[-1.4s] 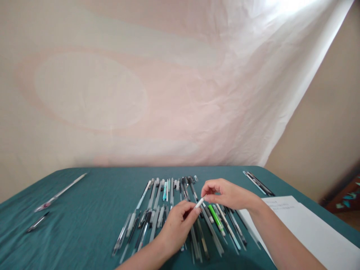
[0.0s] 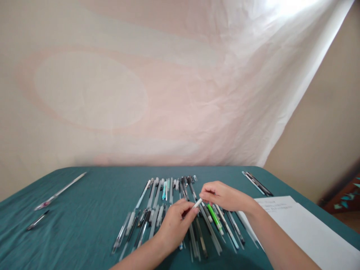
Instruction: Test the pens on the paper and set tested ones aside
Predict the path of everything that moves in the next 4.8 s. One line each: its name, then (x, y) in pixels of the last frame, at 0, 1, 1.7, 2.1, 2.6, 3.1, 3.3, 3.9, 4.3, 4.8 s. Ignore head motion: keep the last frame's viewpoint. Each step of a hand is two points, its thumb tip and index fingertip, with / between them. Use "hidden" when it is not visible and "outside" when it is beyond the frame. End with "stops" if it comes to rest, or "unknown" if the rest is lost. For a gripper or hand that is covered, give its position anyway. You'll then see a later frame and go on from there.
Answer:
white and pale blue pen: (194, 208) (196, 212) (308, 204) (307, 206) (305, 206) (307, 206) (304, 206) (303, 206) (303, 205) (283, 196)
small silver pen tip cone: (202, 199) hidden (285, 203) (283, 207) (282, 206) (283, 206) (282, 207) (282, 208) (282, 207) hidden
left hand: (197, 208)/(198, 219) (199, 212)/(198, 219) (205, 228)/(211, 217) (205, 230)/(209, 220) (204, 230)/(209, 221) stops
right hand: (201, 195)/(206, 203) (201, 208)/(203, 212) (287, 201)/(287, 205) (288, 205)/(291, 212) (288, 206)/(291, 212) (289, 206)/(291, 212) (288, 205)/(290, 211) (289, 206)/(290, 211) (288, 206)/(291, 210) (270, 190)/(265, 191)

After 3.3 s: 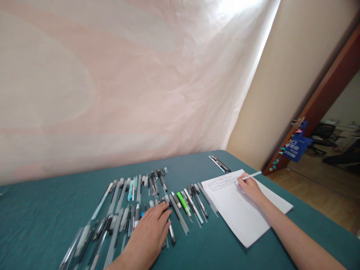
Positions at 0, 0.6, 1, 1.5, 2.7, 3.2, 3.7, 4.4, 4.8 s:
white and pale blue pen: (248, 177) (248, 177) (248, 177) (234, 173) (170, 191) (171, 195) (168, 194) (167, 195) (163, 192)
clear pale blue pen cap: (166, 170) (166, 170) (166, 170) (166, 170) (160, 194) (150, 196) (148, 196) (154, 200) (154, 198)
small silver pen tip cone: (235, 181) (235, 182) (235, 182) hidden hidden (154, 183) (148, 194) hidden hidden
left hand: (168, 223)/(174, 212) (169, 223)/(174, 212) (168, 223)/(175, 212) (166, 223)/(172, 213) (153, 200)/(154, 189) (142, 192)/(142, 192) (140, 191)/(140, 193) (149, 198)/(153, 199) (148, 198)/(152, 196)
right hand: (238, 179)/(240, 183) (239, 180)/(240, 183) (239, 179)/(241, 182) (225, 171)/(222, 172) (157, 195)/(162, 190) (163, 185)/(156, 180) (161, 186)/(152, 192) (158, 190)/(152, 196) (176, 170)/(171, 186)

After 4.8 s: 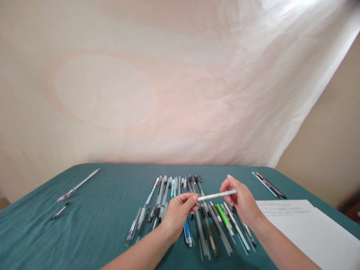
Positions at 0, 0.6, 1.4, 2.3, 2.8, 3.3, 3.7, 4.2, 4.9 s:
white and pale blue pen: (216, 196) (213, 202) (225, 176) (262, 181) (262, 184) stops
clear pen with black grip: (199, 187) (199, 187) (199, 187) (199, 187) (199, 187) (201, 187) (202, 187) (205, 184) (184, 187)
clear pale blue pen cap: (200, 199) (198, 205) (210, 170) (253, 173) stops
left hand: (199, 197)/(200, 197) (197, 197)/(201, 192) (198, 201)/(193, 185) unknown
right hand: (227, 177)/(220, 192) (220, 182)/(221, 200) (236, 181)/(234, 183) (270, 185)/(270, 186) (222, 181)/(220, 178) (201, 187)/(203, 184) (203, 189)/(203, 182) (205, 186)/(204, 179) (200, 201)/(198, 196)

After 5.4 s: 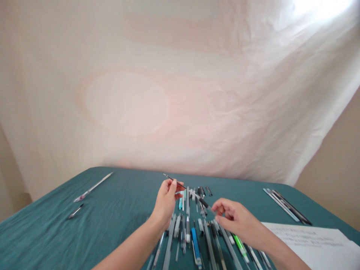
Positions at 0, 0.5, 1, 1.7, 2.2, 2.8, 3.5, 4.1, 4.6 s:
clear pen with black grip: (187, 191) (187, 189) (191, 194) (201, 206) (203, 214) (209, 226) (209, 227) (207, 224) (203, 218)
small chrome pen tip cone: hidden hidden hidden hidden (212, 193) (214, 193) (219, 207) (220, 202) (212, 197)
left hand: (178, 180)/(179, 184) (178, 180)/(179, 183) (186, 185)/(186, 188) (202, 206)/(203, 211) (204, 211)/(204, 215) (213, 219)/(212, 223) (214, 223)/(214, 225) (213, 219)/(213, 221) (209, 212)/(209, 216)
right hand: (219, 218)/(214, 215) (218, 218)/(213, 214) (215, 220)/(211, 216) (211, 213)/(211, 212) (214, 194)/(212, 192) (217, 192)/(216, 191) (220, 208)/(218, 206) (221, 206)/(212, 200) (214, 198)/(206, 197)

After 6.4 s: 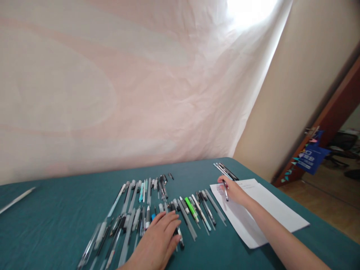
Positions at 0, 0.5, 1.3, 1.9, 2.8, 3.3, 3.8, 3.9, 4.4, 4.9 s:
clear pen with black grip: (226, 190) (221, 191) (261, 186) (259, 187) (259, 187) (261, 187) (207, 183) (189, 179) (178, 177) (171, 219)
clear pen cap with black clip: (172, 176) (172, 176) (172, 176) (172, 176) (172, 176) (172, 176) (172, 176) (172, 176) (176, 179) (163, 203)
small chrome pen tip cone: hidden hidden (244, 187) (244, 189) (245, 189) (246, 188) hidden hidden hidden (164, 187)
white paper with handwriting: (257, 209) (253, 211) (250, 209) stops
left hand: (177, 235)/(186, 221) (177, 238)/(185, 225) (176, 237)/(183, 222) (178, 236)/(184, 221) (178, 236)/(184, 221) (177, 236)/(184, 222) (174, 238)/(181, 225) (175, 239)/(180, 227) (172, 238)/(177, 227) (158, 205)/(161, 206)
right hand: (221, 186)/(219, 183) (217, 187)/(215, 184) (248, 185)/(249, 189) (248, 187)/(250, 192) (249, 187)/(250, 192) (250, 185)/(250, 190) (196, 182)/(193, 180) (180, 181)/(179, 178) (175, 179)/(174, 176) (164, 211)/(157, 206)

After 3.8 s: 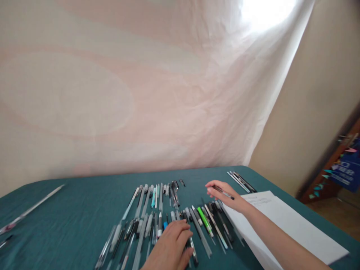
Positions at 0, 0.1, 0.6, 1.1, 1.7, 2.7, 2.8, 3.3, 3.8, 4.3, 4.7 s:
clear pen with black grip: (223, 192) (202, 187) (190, 183) (186, 228) (195, 222) (198, 227) (199, 228) (200, 239) (179, 205) (193, 188) (230, 183)
clear pen cap with black clip: (183, 183) (183, 183) (187, 185) (175, 210) (165, 211) (173, 223) (173, 224) (173, 226) (160, 204) (176, 183) (222, 175)
small chrome pen tip cone: hidden hidden hidden (179, 194) (169, 215) hidden hidden hidden hidden hidden hidden
left hand: (188, 250)/(195, 236) (188, 251)/(194, 238) (186, 249)/(191, 238) (172, 212)/(175, 212) (161, 203)/(163, 209) (171, 215)/(170, 228) (170, 216)/(170, 230) (169, 219)/(170, 230) (157, 198)/(160, 208) (167, 204)/(171, 204) (181, 244)/(188, 240)
right hand: (210, 190)/(206, 188) (193, 188)/(192, 185) (187, 185)/(186, 182) (178, 218)/(172, 213) (185, 216)/(176, 213) (183, 224)/(183, 229) (182, 225)/(183, 231) (183, 231)/(181, 236) (185, 208)/(184, 207) (204, 192)/(204, 194) (237, 187)/(240, 192)

